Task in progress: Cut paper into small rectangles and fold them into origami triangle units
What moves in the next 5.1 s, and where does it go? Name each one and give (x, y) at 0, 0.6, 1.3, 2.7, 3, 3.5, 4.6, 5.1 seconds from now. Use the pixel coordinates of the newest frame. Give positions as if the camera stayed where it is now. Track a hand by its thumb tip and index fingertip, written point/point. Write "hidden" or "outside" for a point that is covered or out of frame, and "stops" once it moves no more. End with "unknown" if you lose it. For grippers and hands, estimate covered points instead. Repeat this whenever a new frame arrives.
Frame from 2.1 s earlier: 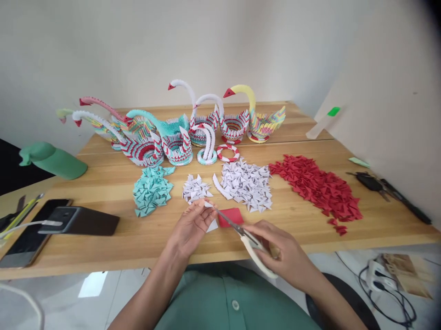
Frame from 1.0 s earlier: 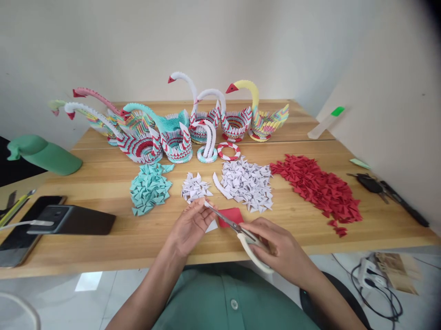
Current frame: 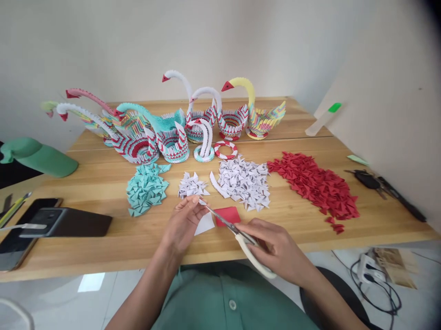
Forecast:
cream-handled scissors: (241, 236) (236, 232) (240, 234) (236, 230) (252, 226) (291, 200) (295, 201) (295, 201)
folded white paper triangle unit: (203, 202) (208, 206) (208, 202) (209, 205) (196, 197) (192, 199) hidden hidden
left hand: (199, 197)/(200, 200) (208, 202)/(206, 204) (207, 199)/(210, 197) (210, 201)/(209, 202) (195, 194)/(196, 194) (190, 192)/(190, 197) (185, 191)/(183, 188) (176, 196)/(177, 190)
right hand: (248, 241)/(233, 226) (244, 239)/(231, 222) (246, 238)/(232, 224) (243, 237)/(230, 220) (260, 229)/(248, 213) (297, 206)/(294, 196) unknown

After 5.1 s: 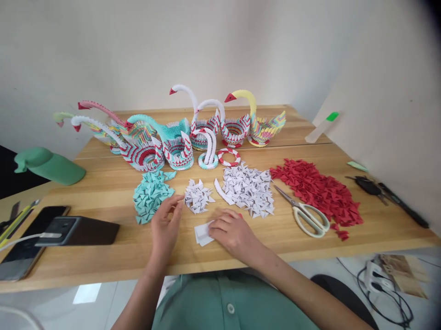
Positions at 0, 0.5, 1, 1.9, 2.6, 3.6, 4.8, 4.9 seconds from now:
small white paper rectangle: (205, 230) (210, 218) (213, 222) (217, 221) (218, 222) (217, 221) stops
left hand: (183, 204)/(184, 198) (186, 213)/(188, 206) (203, 213)/(215, 220) (218, 229)/(220, 219) (219, 224)/(219, 230) (220, 222)/(218, 230) stops
right hand: (210, 233)/(209, 236) (214, 218)/(212, 222) (223, 216)/(215, 222) (226, 221)/(227, 224) (226, 218)/(225, 219) stops

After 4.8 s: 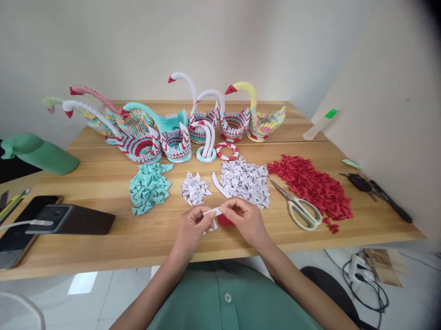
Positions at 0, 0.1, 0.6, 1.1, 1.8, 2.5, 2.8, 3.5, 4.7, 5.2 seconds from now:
small white paper rectangle: (212, 212) (212, 212) (213, 212) (213, 213) (207, 208) (210, 206) (209, 203) (212, 212) (215, 216) (220, 217)
left hand: (216, 211)/(213, 219) (216, 211)/(213, 219) (216, 212)/(212, 219) (214, 213)/(212, 219) (208, 210)/(207, 220) (204, 204)/(201, 217) (210, 203)/(208, 217) (211, 214)/(209, 227) (215, 218)/(214, 225) (220, 219)/(218, 226)
right hand: (221, 208)/(222, 212) (221, 208)/(222, 212) (221, 208)/(222, 212) (221, 207)/(223, 213) (217, 208)/(219, 213) (216, 212)/(214, 203) (218, 210)/(215, 200) (220, 218)/(214, 222) (218, 212)/(218, 214) (222, 209)/(224, 217)

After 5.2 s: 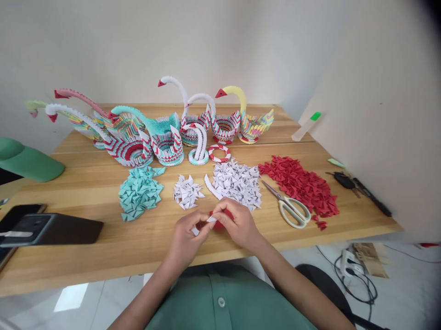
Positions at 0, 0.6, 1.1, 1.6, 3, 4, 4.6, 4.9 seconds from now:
small white paper rectangle: (212, 219) (210, 217) (209, 217) (212, 222) (202, 208) (207, 212) (208, 210) (210, 208)
left hand: (212, 221)/(210, 228) (206, 220)/(205, 229) (204, 219)/(205, 227) (210, 221)/(208, 232) (203, 210)/(202, 221) (208, 216)/(208, 228) (213, 215)/(211, 221) (208, 210)/(205, 219)
right hand: (214, 211)/(215, 219) (211, 212)/(211, 213) (211, 211)/(210, 217) (211, 214)/(213, 222) (213, 214)/(206, 216) (215, 210)/(218, 213) (218, 210)/(214, 201) (215, 214)/(211, 198)

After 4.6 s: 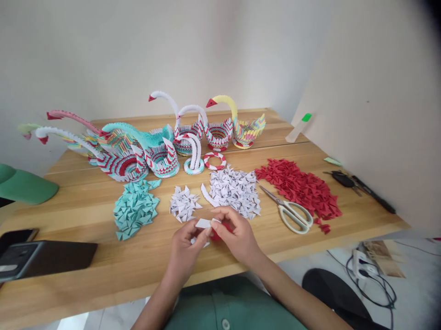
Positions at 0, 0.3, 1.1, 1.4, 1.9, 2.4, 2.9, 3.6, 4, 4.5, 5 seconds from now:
small white paper rectangle: (205, 224) (206, 221) (208, 229) (207, 230) (210, 226) (211, 228) (211, 230) (214, 224) (214, 220) (212, 220) (211, 222)
left hand: (210, 228)/(208, 235) (204, 223)/(202, 233) (207, 224)/(207, 235) (206, 223)/(205, 232) (209, 219)/(207, 229) (209, 225)/(212, 232) (208, 226)/(212, 229) (208, 225)/(210, 233) (210, 223)/(213, 231) (208, 227)/(210, 236) (207, 231)/(209, 241)
right hand: (215, 223)/(210, 214) (211, 228)/(207, 210) (216, 222)/(213, 227) (217, 228)/(211, 234) (223, 222)/(212, 220) (214, 221)/(213, 227) (214, 223)/(213, 225) (222, 215)/(223, 223) (218, 223)/(220, 227) stops

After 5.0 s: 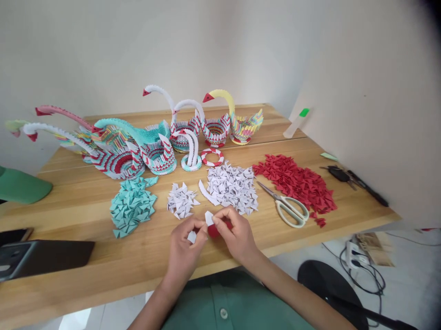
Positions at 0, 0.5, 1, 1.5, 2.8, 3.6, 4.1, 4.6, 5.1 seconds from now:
small white paper rectangle: (209, 218) (210, 216) (212, 221) (211, 221) (212, 223) (202, 213) (200, 220) stops
left hand: (205, 226)/(207, 236) (209, 224)/(208, 230) (207, 228)/(208, 235) (208, 224)/(208, 228) (206, 223)/(208, 229) (199, 217)/(201, 225) (200, 225)/(203, 234) (201, 227)/(204, 236) (203, 222)/(200, 234)
right hand: (215, 218)/(216, 223) (216, 216)/(215, 212) (215, 217)/(211, 215) (213, 217)/(208, 212) (213, 217)/(212, 222) (209, 219)/(211, 222) (208, 220)/(210, 224) (209, 218)/(212, 223) (210, 214)/(206, 208)

